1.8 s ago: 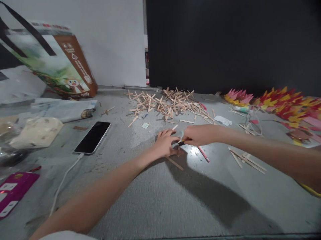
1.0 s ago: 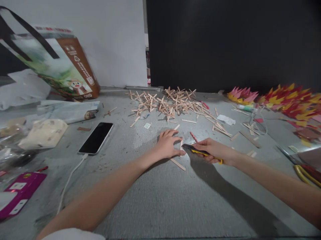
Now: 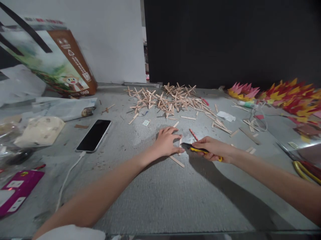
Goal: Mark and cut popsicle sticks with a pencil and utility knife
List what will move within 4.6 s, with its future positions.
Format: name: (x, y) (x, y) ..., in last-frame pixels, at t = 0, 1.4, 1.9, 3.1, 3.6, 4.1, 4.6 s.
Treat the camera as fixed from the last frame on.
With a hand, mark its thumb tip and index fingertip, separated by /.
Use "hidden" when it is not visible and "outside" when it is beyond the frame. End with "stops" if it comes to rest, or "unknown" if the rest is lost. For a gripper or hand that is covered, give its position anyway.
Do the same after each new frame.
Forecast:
yellow and black utility knife: (200, 151) (198, 140) (191, 142) (186, 139) (186, 140) (188, 140) (194, 138)
right hand: (189, 145)/(196, 151) (190, 144)/(194, 148) (187, 147)/(184, 150) (184, 144)/(185, 147) (184, 144)/(185, 148) (184, 145)/(183, 146) (188, 142)/(189, 147)

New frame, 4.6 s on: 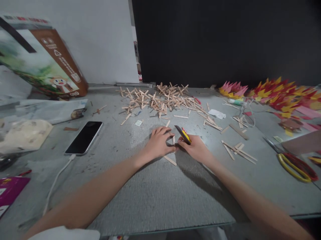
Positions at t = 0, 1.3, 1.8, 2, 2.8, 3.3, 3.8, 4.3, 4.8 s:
yellow and black utility knife: (186, 137) (183, 143) (182, 144) (181, 145) (182, 146) (184, 144) (192, 136) (191, 138) (186, 142)
wooden popsicle stick: (174, 141) (168, 132) (168, 132) (168, 132) (169, 132) (170, 132) (178, 143) (174, 134) (171, 131)
left hand: (178, 149)/(175, 136) (172, 137)/(169, 134) (171, 137)/(170, 135) (171, 138)/(169, 134) (171, 136)/(170, 135) (172, 136)/(171, 132) (182, 147)/(181, 142) (179, 137)/(176, 130) (176, 134)/(173, 127)
right hand: (180, 141)/(181, 145) (182, 144)/(176, 137) (181, 146)/(175, 138) (181, 147)/(175, 139) (181, 147)/(175, 138) (182, 144)/(177, 138) (184, 137)/(183, 140) (188, 139)/(185, 131) (184, 144)/(179, 135)

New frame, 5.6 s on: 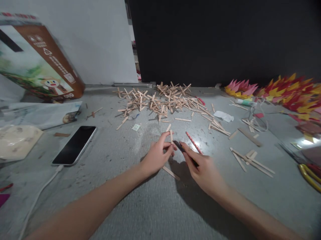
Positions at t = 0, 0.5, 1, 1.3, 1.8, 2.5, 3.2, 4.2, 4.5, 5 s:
yellow and black utility knife: (188, 155) (187, 155) (187, 156) (187, 155) (189, 152) (189, 157) (195, 153) (187, 137) stops
left hand: (175, 145)/(174, 135) (173, 147)/(174, 136) (173, 146)/(175, 135) (173, 146)/(176, 135) (176, 144)/(173, 128) (175, 144)/(174, 129) (173, 139)/(167, 127) (170, 138)/(169, 142) (171, 139)/(170, 143) (170, 141)/(170, 145)
right hand: (186, 156)/(179, 144) (185, 158)/(179, 145) (186, 159)/(179, 145) (186, 159)/(179, 145) (186, 154)/(180, 144) (185, 150)/(179, 144) (189, 147)/(184, 149) (180, 138)/(179, 140) (177, 140)/(176, 140) (179, 139)/(180, 143)

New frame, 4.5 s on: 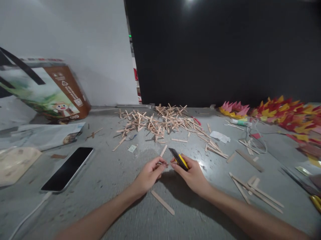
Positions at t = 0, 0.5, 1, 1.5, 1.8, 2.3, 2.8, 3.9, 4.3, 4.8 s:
yellow and black utility knife: (181, 161) (183, 161) (180, 161) (176, 168) (174, 169) (175, 169) (175, 169) (173, 170) (172, 170) (175, 169)
wooden popsicle stick: (167, 164) (167, 168) (161, 157) (154, 154) (156, 155) (156, 155) (155, 156) (156, 156) stops
left hand: (166, 163)/(165, 167) (165, 165)/(166, 170) (162, 159)/(163, 160) (161, 157)/(157, 155) (163, 159)/(159, 155) (163, 159)/(157, 155) (163, 160)/(158, 154) (163, 159)/(158, 155) (165, 160)/(160, 155) (163, 159)/(162, 153)
right hand: (172, 164)/(172, 164) (174, 164)/(175, 167) (178, 164)/(177, 155) (175, 171)/(168, 159) stops

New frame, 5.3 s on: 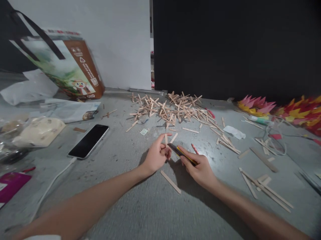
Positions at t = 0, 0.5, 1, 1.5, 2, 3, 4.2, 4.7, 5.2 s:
yellow and black utility knife: (185, 155) (184, 153) (182, 156) (190, 149) (199, 162) (197, 162) (192, 158) (193, 160) (204, 159)
wooden popsicle stick: (167, 143) (167, 143) (166, 143) (170, 143) (181, 161) (180, 162) (182, 162) (181, 163) (183, 147)
left hand: (170, 148)/(171, 136) (171, 148)/(172, 137) (171, 148)/(172, 138) (174, 146)/(170, 141) (180, 159)/(180, 160) (179, 158)/(180, 159) (179, 158)/(179, 160) (176, 155)/(178, 156) (167, 145)/(172, 139)
right hand: (182, 158)/(177, 148) (181, 155)/(176, 147) (180, 155)/(174, 148) (190, 148)/(183, 140) (206, 165)/(192, 157) (202, 165)/(188, 158) (193, 157)/(185, 159) (194, 160)/(189, 164) (203, 161)/(194, 150)

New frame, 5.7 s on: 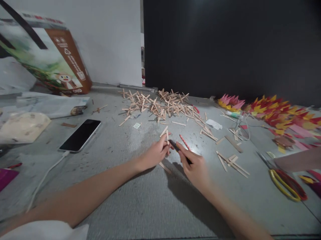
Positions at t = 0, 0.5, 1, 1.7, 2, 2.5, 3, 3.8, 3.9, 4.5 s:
yellow and black utility knife: (181, 151) (181, 152) (181, 154) (180, 153) (191, 146) (185, 147) (181, 148) (178, 152) stops
wooden popsicle stick: (168, 139) (168, 141) (169, 140) (164, 141) (164, 136) (173, 151) (171, 151) (164, 141) stops
left hand: (170, 145)/(172, 135) (170, 145)/(174, 137) (171, 146)/(174, 137) (165, 138)/(166, 129) (168, 139)/(165, 129) (173, 150)/(170, 153) (176, 146)/(171, 145) (169, 143)/(167, 144) (169, 144)/(167, 144) (168, 145)/(168, 141)
right hand: (181, 154)/(176, 144) (181, 155)/(176, 144) (181, 157)/(176, 145) (180, 156)/(176, 144) (191, 150)/(188, 139) (180, 150)/(183, 155) (175, 150)/(177, 156) (178, 155)/(173, 143) stops

